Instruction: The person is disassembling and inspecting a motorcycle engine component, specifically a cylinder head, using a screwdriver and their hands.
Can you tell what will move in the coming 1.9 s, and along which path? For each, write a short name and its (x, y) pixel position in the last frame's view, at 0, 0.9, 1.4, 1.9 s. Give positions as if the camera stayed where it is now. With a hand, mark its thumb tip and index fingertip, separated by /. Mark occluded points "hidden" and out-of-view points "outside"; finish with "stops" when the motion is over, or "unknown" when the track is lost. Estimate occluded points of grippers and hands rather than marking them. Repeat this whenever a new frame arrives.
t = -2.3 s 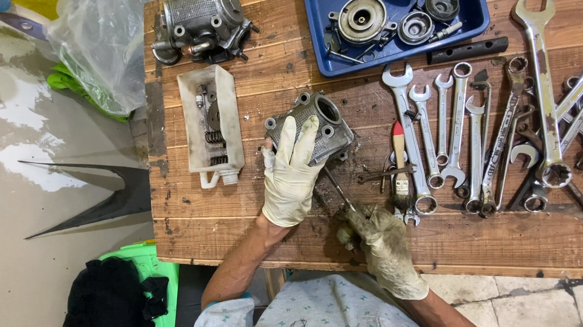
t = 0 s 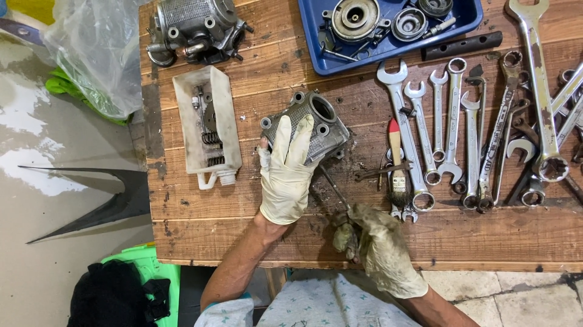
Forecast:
grey metal cylinder head: (307, 130) (307, 129) (296, 138) (291, 142)
thin black-handled screwdriver: (342, 199) (366, 209) (441, 161) (411, 154)
left hand: (315, 153)/(325, 132) (326, 160)/(316, 125) (299, 201)/(281, 170) (241, 195)/(266, 176)
right hand: (367, 215)/(347, 223) (401, 241)/(406, 230) (455, 177)/(476, 178) (365, 229)/(368, 221)

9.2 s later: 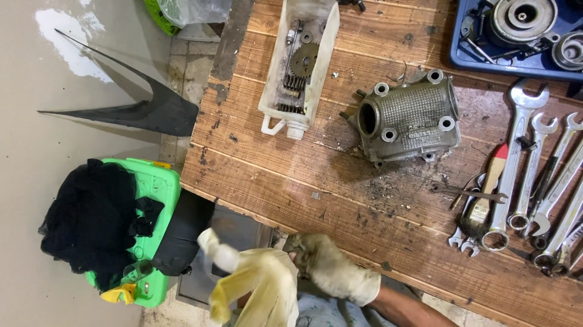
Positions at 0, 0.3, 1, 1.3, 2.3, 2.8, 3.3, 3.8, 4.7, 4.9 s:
left hand: (200, 235)/(220, 301) (236, 210)/(273, 208) (333, 163)/(333, 148) (323, 148)/(332, 137) (266, 167)/(283, 115) (360, 162)/(365, 136) (404, 171)/(403, 121) (409, 148)/(424, 140) (408, 243)/(430, 223) (411, 265)/(429, 212)
right hand: (295, 246)/(291, 253) (288, 282)/(285, 241) (313, 239)/(312, 234) (312, 237)/(316, 224) (302, 261)/(306, 246) (361, 236)/(353, 232) (431, 278)/(440, 254) (451, 267)/(469, 257) (408, 225)/(425, 205) (395, 235)/(396, 216)

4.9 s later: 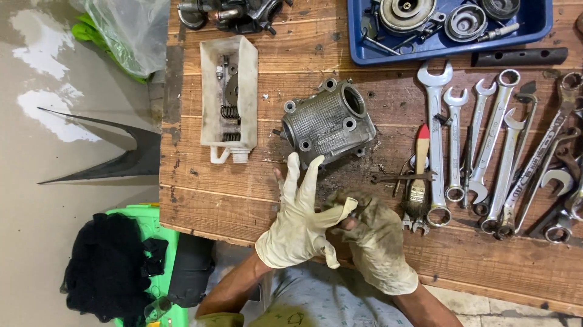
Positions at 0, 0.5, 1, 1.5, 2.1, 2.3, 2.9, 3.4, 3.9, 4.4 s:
left hand: (341, 265)/(358, 210) (339, 274)/(350, 199) (319, 261)/(328, 189) (319, 216)/(321, 204) (315, 216)/(330, 219) (315, 223)/(337, 218) (315, 212)/(335, 227) (306, 216)/(314, 226) (309, 216)/(324, 235) (314, 240)/(340, 226)
right hand: (363, 230)/(361, 212) (342, 219)/(345, 218) (334, 234)/(333, 225) (365, 212)/(351, 212) (355, 211)/(363, 200) (355, 210)/(354, 205) (336, 212)/(329, 205) (330, 220)/(323, 212) (336, 232)/(335, 219) (331, 217)/(332, 231)

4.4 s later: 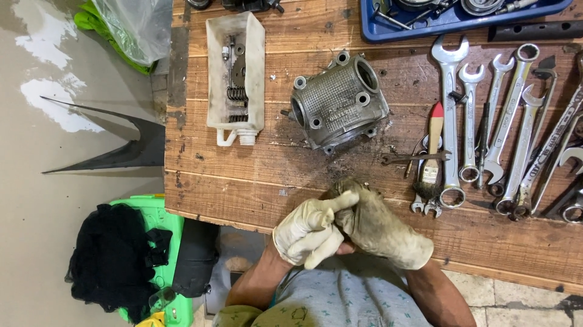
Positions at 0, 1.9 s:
left hand: (324, 218)/(350, 204) (314, 192)/(312, 174)
right hand: (339, 198)/(341, 212) (323, 208)/(334, 209)

